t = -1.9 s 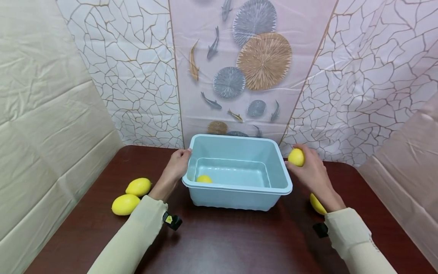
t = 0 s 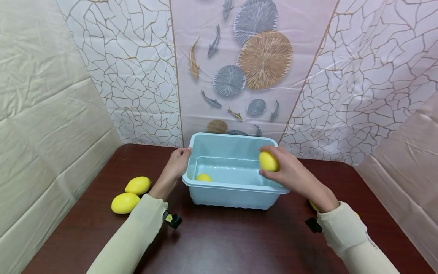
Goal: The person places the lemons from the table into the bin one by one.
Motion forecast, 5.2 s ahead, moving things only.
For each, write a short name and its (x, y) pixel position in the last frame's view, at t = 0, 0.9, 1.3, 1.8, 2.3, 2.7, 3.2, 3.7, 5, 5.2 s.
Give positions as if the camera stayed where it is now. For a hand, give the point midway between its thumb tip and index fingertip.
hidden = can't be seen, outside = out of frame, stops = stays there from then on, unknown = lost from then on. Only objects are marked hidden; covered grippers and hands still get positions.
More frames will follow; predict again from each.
yellow lemon: (269, 161) (252, 172) (248, 177) (251, 183) hidden hidden hidden hidden hidden hidden
right hand: (263, 161) (249, 174) (247, 179) (251, 188) (250, 187) (253, 186) (254, 177) (261, 171) (285, 154) (286, 155)

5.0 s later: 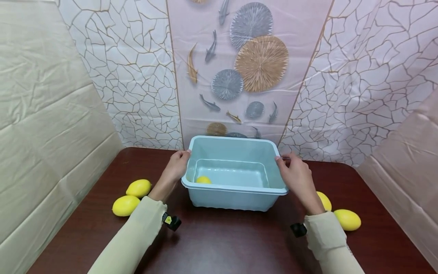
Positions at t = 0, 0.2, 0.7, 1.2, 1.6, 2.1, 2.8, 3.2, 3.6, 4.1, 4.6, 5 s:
yellow lemon: (139, 189) (139, 189) (139, 189) (139, 189) (139, 189) (139, 189) (143, 187) (143, 185) (143, 185) (143, 181) (146, 175) (147, 170)
left hand: (195, 152) (195, 152) (194, 152) (193, 153) (183, 154) (172, 162) (158, 185) (153, 185) (152, 185) (154, 182) (158, 175) (157, 169)

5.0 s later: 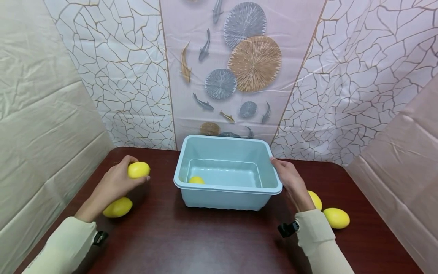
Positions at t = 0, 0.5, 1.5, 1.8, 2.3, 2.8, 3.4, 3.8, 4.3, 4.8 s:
yellow lemon: (138, 170) (142, 165) (156, 158) (162, 157) (169, 154) (178, 153) (188, 151) (194, 153) (201, 156) (206, 159)
left hand: (149, 169) (153, 164) (167, 156) (172, 154) (180, 152) (187, 153) (198, 153) (204, 155) (209, 157) (213, 160)

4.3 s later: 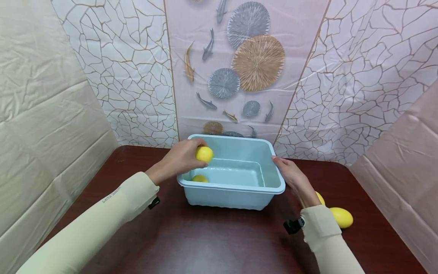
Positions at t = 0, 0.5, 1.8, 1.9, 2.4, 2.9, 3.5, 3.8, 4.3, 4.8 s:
yellow lemon: (204, 155) (209, 158) (209, 168) (208, 168) (207, 169) (205, 173) stops
left hand: (212, 156) (216, 159) (212, 171) (212, 171) (211, 169) (209, 172) (216, 162) (212, 156) (204, 150) (195, 147)

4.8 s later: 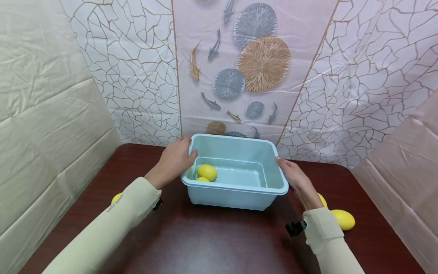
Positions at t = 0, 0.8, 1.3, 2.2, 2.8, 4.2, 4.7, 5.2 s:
yellow lemon: (322, 201) (322, 201) (322, 201) (322, 201) (322, 201) (309, 200) (309, 194) (309, 182)
right hand: (280, 159) (279, 158) (280, 160) (289, 170) (299, 185) (307, 198) (305, 191) (302, 179)

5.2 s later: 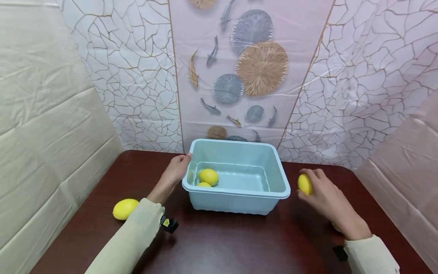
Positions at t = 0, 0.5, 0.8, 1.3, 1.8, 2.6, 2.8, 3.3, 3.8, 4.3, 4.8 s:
yellow lemon: (306, 185) (301, 174) (297, 171) (284, 167) (274, 166) (259, 166) (254, 169) (247, 180) (248, 184) (249, 184) (254, 184)
right hand: (303, 181) (299, 171) (292, 168) (280, 165) (270, 166) (256, 168) (252, 170) (246, 181) (247, 182) (252, 180) (256, 173)

